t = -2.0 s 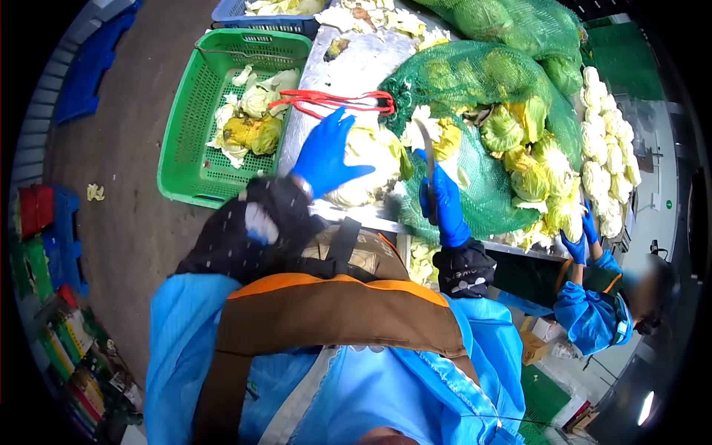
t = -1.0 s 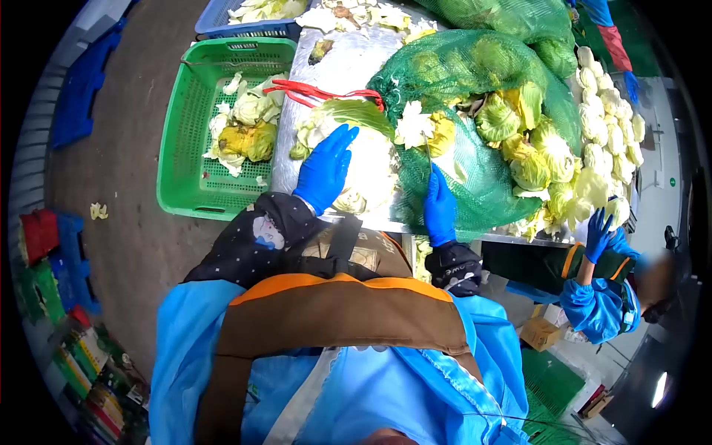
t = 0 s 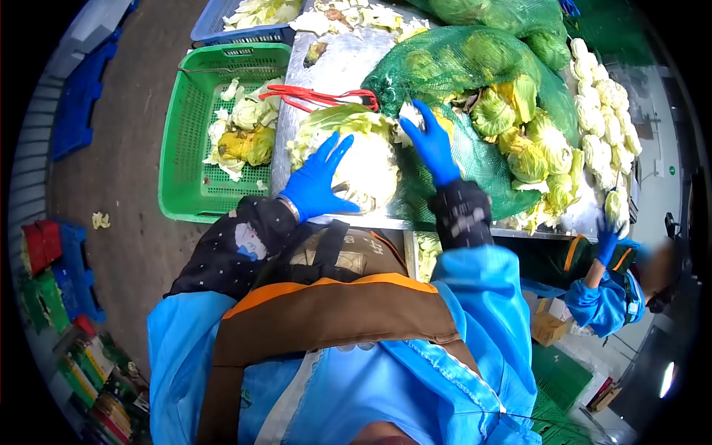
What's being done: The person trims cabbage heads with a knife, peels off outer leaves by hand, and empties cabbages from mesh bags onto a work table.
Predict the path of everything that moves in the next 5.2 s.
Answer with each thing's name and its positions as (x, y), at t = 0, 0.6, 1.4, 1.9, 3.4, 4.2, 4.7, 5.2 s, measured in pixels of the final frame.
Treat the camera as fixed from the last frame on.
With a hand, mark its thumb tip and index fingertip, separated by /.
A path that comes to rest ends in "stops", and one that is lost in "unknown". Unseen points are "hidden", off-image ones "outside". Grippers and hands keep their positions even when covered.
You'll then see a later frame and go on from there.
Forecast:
curved knife: hidden hidden (414, 133) (418, 111) hidden (381, 167) (372, 140) (362, 113)
large pale cabbage: (358, 169) (371, 166) (372, 160) (364, 152) (347, 139) (346, 157) stops
left hand: (359, 200)/(350, 139) (381, 200)/(348, 139) (371, 199)/(345, 141) (364, 189)/(361, 143) (336, 139)/(324, 123) (335, 149)/(335, 136) (328, 147)/(332, 136) (326, 148)/(329, 138)
right hand: (400, 125)/(415, 106) (413, 197)/(425, 177) (404, 132)/(411, 136) (416, 122)/(428, 128) (376, 91)/(387, 88) (389, 181)/(402, 156) (382, 170)/(390, 154) (368, 131)/(377, 107)

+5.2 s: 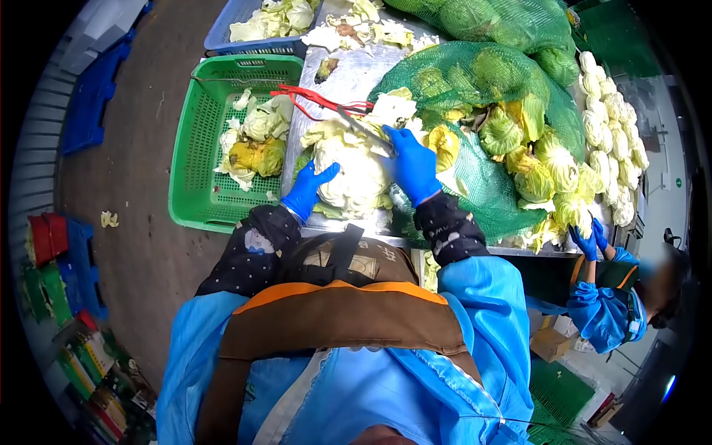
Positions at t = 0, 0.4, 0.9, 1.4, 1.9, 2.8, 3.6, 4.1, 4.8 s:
curved knife: (372, 133) (406, 147) (459, 172) (439, 173) (452, 159) hidden (396, 186) (385, 235) (447, 211)
large pale cabbage: (352, 174) (350, 176) (380, 192) (378, 212) (381, 186) (363, 156) (360, 184) (368, 189) (361, 199)
left hand: (336, 167)/(339, 156) (313, 177)/(328, 165) (366, 189)/(348, 116) (349, 159)/(345, 141) (354, 166)/(359, 149) (348, 141)/(322, 128) (345, 176)/(330, 167) (353, 198)/(354, 169) (320, 210)/(330, 161)
right hand: (376, 152)/(386, 127) (400, 128)/(415, 122) (413, 209)/(413, 171) (425, 224)/(392, 184) (425, 172)/(424, 160) (384, 189)/(388, 179) (378, 211)/(392, 190) (397, 253)/(403, 237) (430, 225)/(425, 194)

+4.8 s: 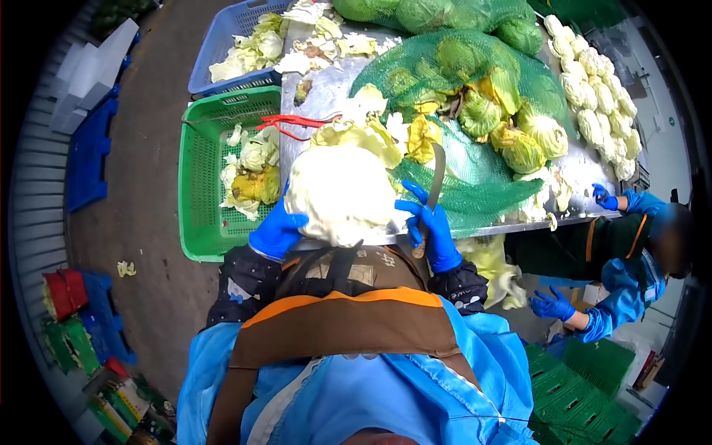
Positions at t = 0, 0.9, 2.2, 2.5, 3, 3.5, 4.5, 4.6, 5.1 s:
curved knife: (433, 196) (534, 157) hidden hidden (483, 142) (334, 137) (508, 101) (515, 108) (486, 130)
large pale cabbage: (340, 196) (467, 134) (576, 105) (568, 110) stops
cabbage with yellowed outer leaves: (478, 115) (478, 115) (478, 115) (478, 115) (478, 115) (478, 115) (473, 111) (478, 111) (412, 124)
yellow cabbage leaf clump: (523, 152) (523, 152) (523, 152) (523, 152) (374, 137) (248, 179) hidden hidden (238, 219)
pile of pale cabbage leaves: (354, 139) (354, 139) (354, 139) (354, 139) (326, 77) hidden hidden hidden (257, 149)
left hand: (311, 215)/(316, 172) (419, 171)/(409, 117) (513, 193)/(523, 162) (466, 195)/(478, 175) (356, 127)/(350, 118) (204, 167)/(232, 154) (483, 97)/(459, 80) (482, 103)/(464, 86) (400, 150)/(397, 116)
right hand: (417, 211)/(410, 185) (529, 151)/(501, 130) (585, 120)/(576, 108) (551, 112)/(545, 107) (462, 149)/(459, 135) (304, 159)/(293, 140) (498, 107)/(499, 106) (502, 109)/(501, 106) (461, 129)/(457, 112)

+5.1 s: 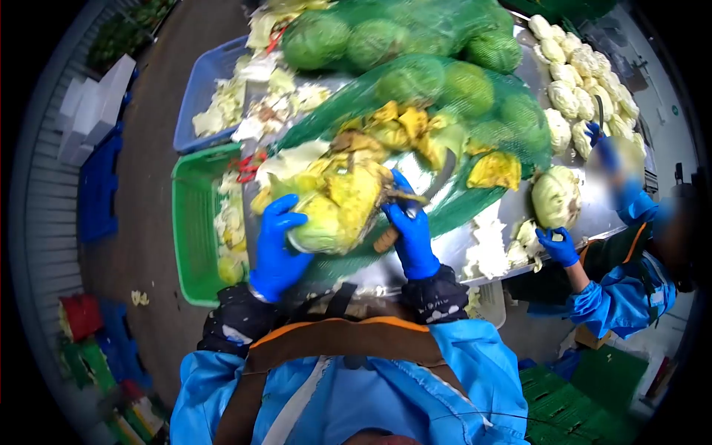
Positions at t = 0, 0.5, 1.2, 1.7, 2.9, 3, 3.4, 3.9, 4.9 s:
curved knife: (421, 204) (356, 244) (355, 232) (377, 268) (337, 274) (339, 273) (337, 262) (345, 238) (336, 226)
cabbage with yellowed outer leaves: (336, 208) (322, 231) (330, 238) (316, 244) (305, 252) (306, 251) (310, 249) (306, 250) (316, 246)
left hand: (320, 242)/(306, 215) (329, 269)/(308, 224) (342, 269)/(317, 223) (332, 270)/(311, 237) (317, 278)/(277, 239) (317, 278)/(277, 238) (322, 274)/(282, 234) (306, 277)/(273, 236) (297, 254)/(285, 240)
right hand: (387, 210)/(386, 187) (337, 244)/(359, 213) (346, 236)/(352, 222) (351, 264)/(373, 230) (333, 284)/(335, 272) (335, 284)/(336, 272) (340, 274)/(342, 259) (350, 256)/(355, 252) (340, 250)/(344, 236)

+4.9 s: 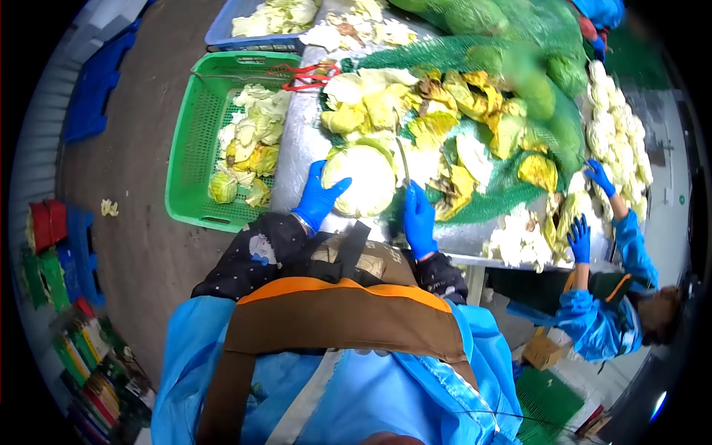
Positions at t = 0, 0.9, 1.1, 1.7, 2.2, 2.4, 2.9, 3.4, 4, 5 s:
curved knife: (404, 165) (396, 144) (396, 132) hidden hidden hidden hidden hidden hidden hidden
cabbage with yellowed outer leaves: (359, 180) (363, 175) (358, 167) (345, 189) hidden hidden hidden hidden (261, 193) (379, 147)
left hand: (351, 181)/(334, 163) (358, 201)/(351, 146) (359, 189)/(347, 139) (336, 180)/(339, 169) (330, 204)/(332, 188) (304, 218)/(303, 199) (295, 221)/(284, 200) (308, 213)/(293, 186) (292, 221)/(278, 198) (140, 332)/(137, 329)
right hand: (402, 191)/(407, 178) (386, 146)/(392, 132) (380, 136)/(396, 124) (393, 225)/(401, 198) (373, 183)/(381, 154) (310, 190)/(310, 157) (258, 217)/(248, 187) (254, 217)/(245, 189) (262, 193)/(256, 167) (398, 165)/(378, 166)

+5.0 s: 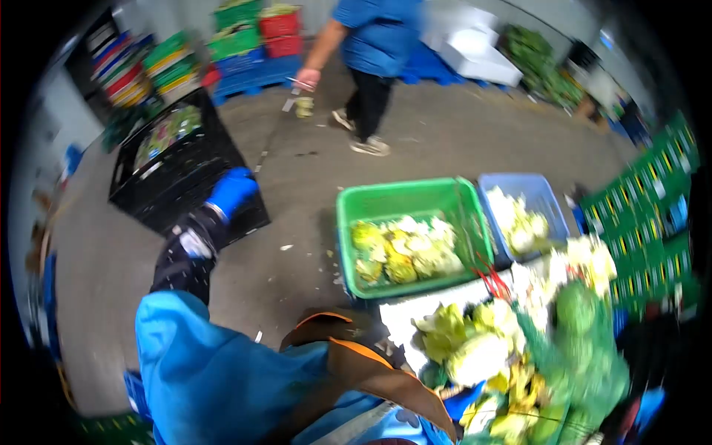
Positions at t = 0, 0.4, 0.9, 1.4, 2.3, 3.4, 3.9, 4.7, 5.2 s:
curved knife: hidden (501, 356) (452, 368) (467, 379) (442, 382) (488, 366) (507, 403) (496, 391) (496, 377)
cabbage with yellowed outer leaves: (478, 358) (463, 354) (450, 346) (446, 352) (439, 355) (440, 361) (481, 328) (463, 321) (462, 362)
left hand: (255, 187)/(255, 182) (469, 347)/(482, 341) (451, 334)/(455, 330) (450, 340)/(453, 337) (448, 341)/(448, 345) (445, 355)/(453, 344) (463, 315)/(477, 318) (469, 317)/(477, 342) (465, 350)/(473, 349)
right hand: (474, 375)/(465, 364) (480, 361)/(485, 350) (449, 382)/(465, 376) (467, 385)/(467, 374) (438, 395)/(450, 391) (466, 367)/(468, 361) (489, 392)/(508, 389) (484, 377)/(486, 370) (479, 378)/(484, 362)

